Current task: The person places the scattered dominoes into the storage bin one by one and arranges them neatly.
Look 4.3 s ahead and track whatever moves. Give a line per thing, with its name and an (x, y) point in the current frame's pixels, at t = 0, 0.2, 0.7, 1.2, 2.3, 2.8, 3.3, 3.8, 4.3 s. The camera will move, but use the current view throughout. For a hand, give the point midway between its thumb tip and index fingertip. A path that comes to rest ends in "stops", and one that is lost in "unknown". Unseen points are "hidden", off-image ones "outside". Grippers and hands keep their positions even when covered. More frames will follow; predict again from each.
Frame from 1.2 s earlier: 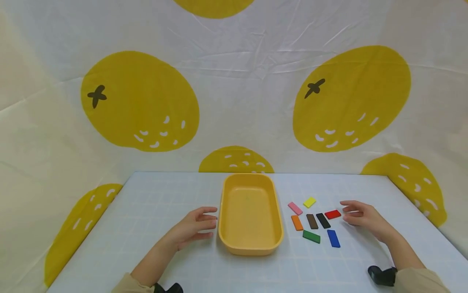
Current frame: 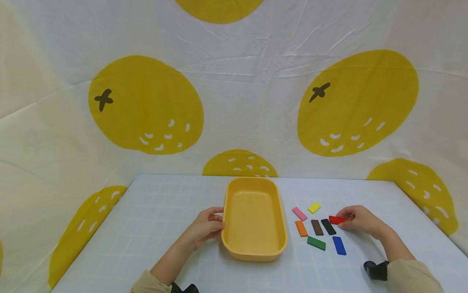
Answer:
red domino: (337, 220) (337, 217) (332, 209) (320, 200) (273, 187) (260, 188) (249, 193) (243, 194) (244, 196)
right hand: (340, 224) (340, 222) (333, 213) (319, 203) (273, 190) (260, 192) (250, 197) (244, 197) (246, 199)

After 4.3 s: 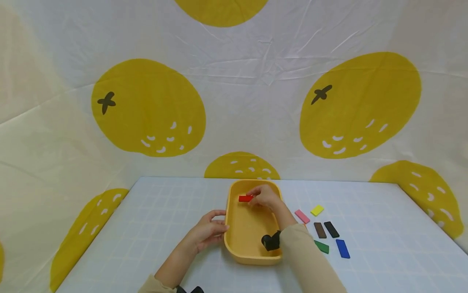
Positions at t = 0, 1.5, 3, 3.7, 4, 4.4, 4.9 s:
blue domino: (343, 248) (343, 248) (343, 248) (343, 248) (343, 248) (343, 247) (341, 235)
right hand: (248, 202) (251, 188) (334, 214) (352, 250) (346, 252) (345, 251) (345, 239)

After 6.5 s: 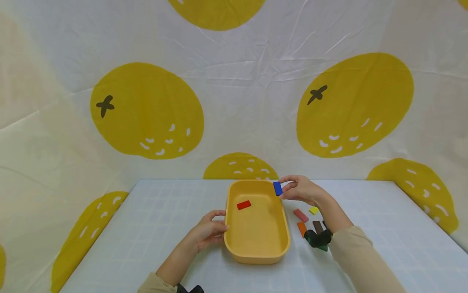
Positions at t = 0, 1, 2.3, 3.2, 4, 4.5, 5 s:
blue domino: (278, 189) (257, 192) (254, 203) stops
right hand: (280, 191) (258, 194) (255, 207) (274, 183) (320, 205) (336, 220) (334, 229)

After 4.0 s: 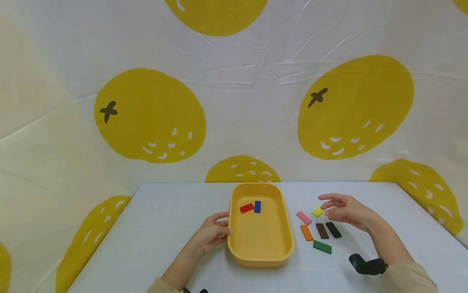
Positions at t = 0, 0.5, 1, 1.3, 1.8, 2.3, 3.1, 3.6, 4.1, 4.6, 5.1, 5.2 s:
black domino: (333, 230) (333, 230) (333, 230) (333, 230) (333, 228) (332, 222) (326, 216) (319, 210) (312, 207) (304, 203) (293, 201) (292, 201)
right hand: (323, 207) (339, 222) (337, 231) (334, 232) (334, 232) (334, 226) (326, 219) (320, 214) (312, 211) (303, 206) (293, 204) (291, 203)

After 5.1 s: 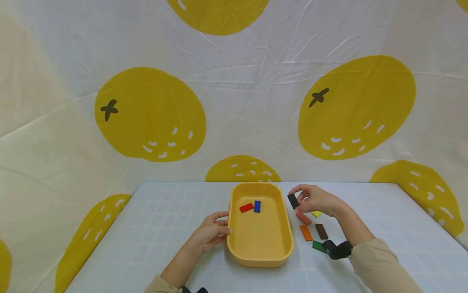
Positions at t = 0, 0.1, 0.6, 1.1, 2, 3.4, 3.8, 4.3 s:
black domino: (293, 201) (292, 201) (284, 199) (276, 195) (266, 194) (266, 197) stops
right hand: (293, 204) (291, 204) (282, 202) (275, 198) (265, 197) (265, 201) stops

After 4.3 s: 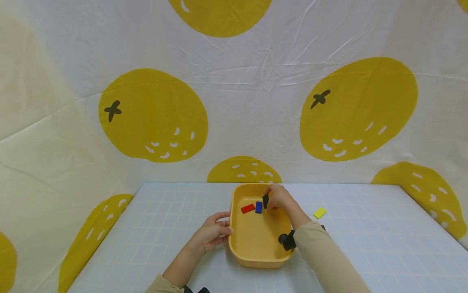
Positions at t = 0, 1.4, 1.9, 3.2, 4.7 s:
right hand: (266, 205) (291, 190) (310, 206) (328, 232) (327, 231)

